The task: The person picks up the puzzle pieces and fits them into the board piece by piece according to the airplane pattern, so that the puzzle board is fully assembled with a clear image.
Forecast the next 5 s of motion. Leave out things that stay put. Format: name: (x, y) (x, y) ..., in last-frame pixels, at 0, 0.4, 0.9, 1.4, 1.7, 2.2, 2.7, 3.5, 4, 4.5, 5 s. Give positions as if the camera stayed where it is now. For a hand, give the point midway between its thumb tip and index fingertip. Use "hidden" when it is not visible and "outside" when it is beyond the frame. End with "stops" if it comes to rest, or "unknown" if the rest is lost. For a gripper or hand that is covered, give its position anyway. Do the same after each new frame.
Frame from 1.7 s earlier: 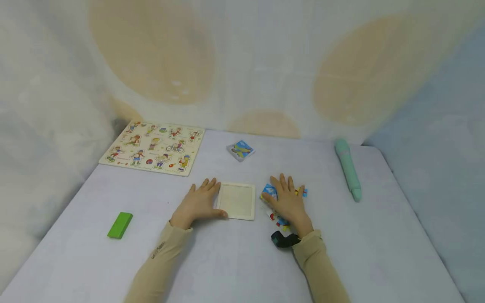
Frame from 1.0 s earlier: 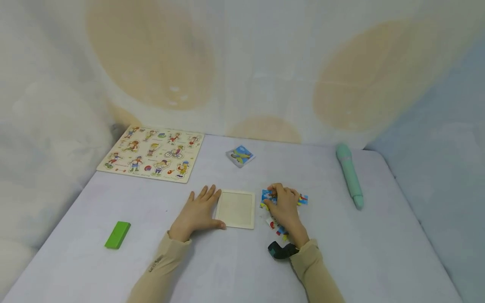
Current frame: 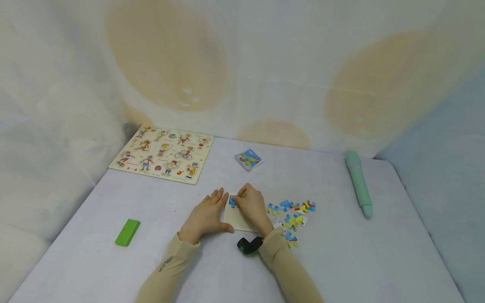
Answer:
blue cloud edge puzzle piece: (286, 205) (286, 205) (287, 205) (286, 201) (274, 195) (242, 201) stops
right hand: (237, 197) (252, 192) (287, 202) (285, 200) (273, 193) (247, 196) (246, 197) (259, 194) (311, 205) (309, 203) (310, 197)

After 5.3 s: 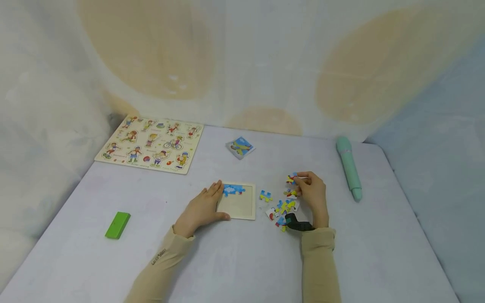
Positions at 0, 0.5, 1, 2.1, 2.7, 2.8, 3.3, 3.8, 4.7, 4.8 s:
red airplane tail puzzle piece: (293, 178) (252, 191) (248, 191) stops
blue and yellow edge puzzle piece: (265, 196) hidden hidden (267, 193) (268, 183) (267, 182) (261, 182) (248, 186) (227, 197) (226, 197)
right hand: (295, 177) (254, 184) (249, 185) (269, 191) (271, 183) (270, 181) (266, 181) (254, 185) (233, 196) (232, 196)

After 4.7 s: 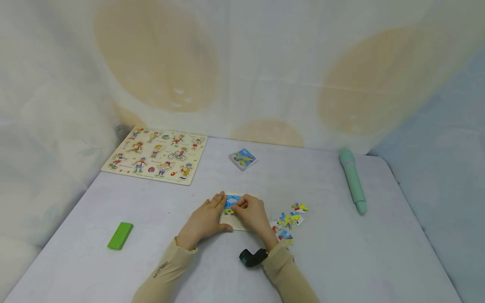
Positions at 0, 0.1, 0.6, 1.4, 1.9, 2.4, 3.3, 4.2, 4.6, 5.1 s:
yellow airplane body puzzle piece: (286, 220) (286, 220) (286, 220) (286, 220) (286, 220) (288, 215) (284, 210) (240, 212) stops
right hand: (235, 207) (234, 208) (235, 209) (281, 191) (296, 214) (283, 215) (286, 207) (247, 204) stops

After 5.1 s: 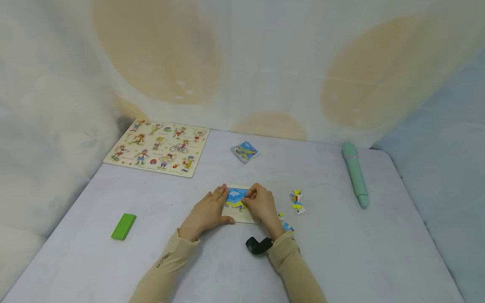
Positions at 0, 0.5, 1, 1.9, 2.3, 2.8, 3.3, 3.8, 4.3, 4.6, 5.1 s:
white puzzle piece with red smile: (280, 216) (280, 216) (280, 216) (274, 215) (273, 210) (251, 199) (236, 209) (232, 212) (228, 211) stops
right hand: (246, 199) (254, 192) (280, 205) (276, 209) (277, 204) (255, 196) (241, 199) (236, 204) (230, 207) stops

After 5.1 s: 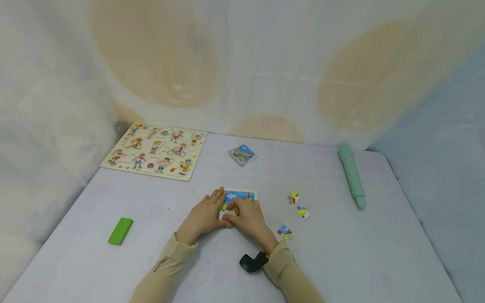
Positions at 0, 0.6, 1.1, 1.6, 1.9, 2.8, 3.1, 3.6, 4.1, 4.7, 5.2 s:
white corner puzzle piece with wing: (302, 212) (302, 212) (302, 212) (302, 212) (302, 212) (304, 211) (305, 210) (321, 215) (324, 209) (276, 189) (263, 206)
right hand: (227, 212) (231, 211) (230, 210) (229, 210) (231, 208) (282, 204) (296, 207) (321, 208) (323, 208) (273, 187) (265, 199)

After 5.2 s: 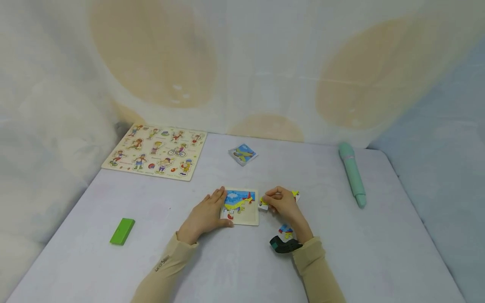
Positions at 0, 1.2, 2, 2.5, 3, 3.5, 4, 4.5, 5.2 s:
white corner puzzle piece with wing: (264, 205) (249, 213) (250, 214) (250, 214) (250, 214) (250, 214) (250, 214) hidden hidden
yellow, red and white puzzle piece: (296, 194) (296, 194) (295, 195) (295, 196) (297, 197) (270, 199) (245, 209) (239, 213) (238, 214)
right hand: (265, 197) (248, 209) (295, 191) (295, 195) (295, 197) (276, 196) (251, 207) (243, 211) (243, 213)

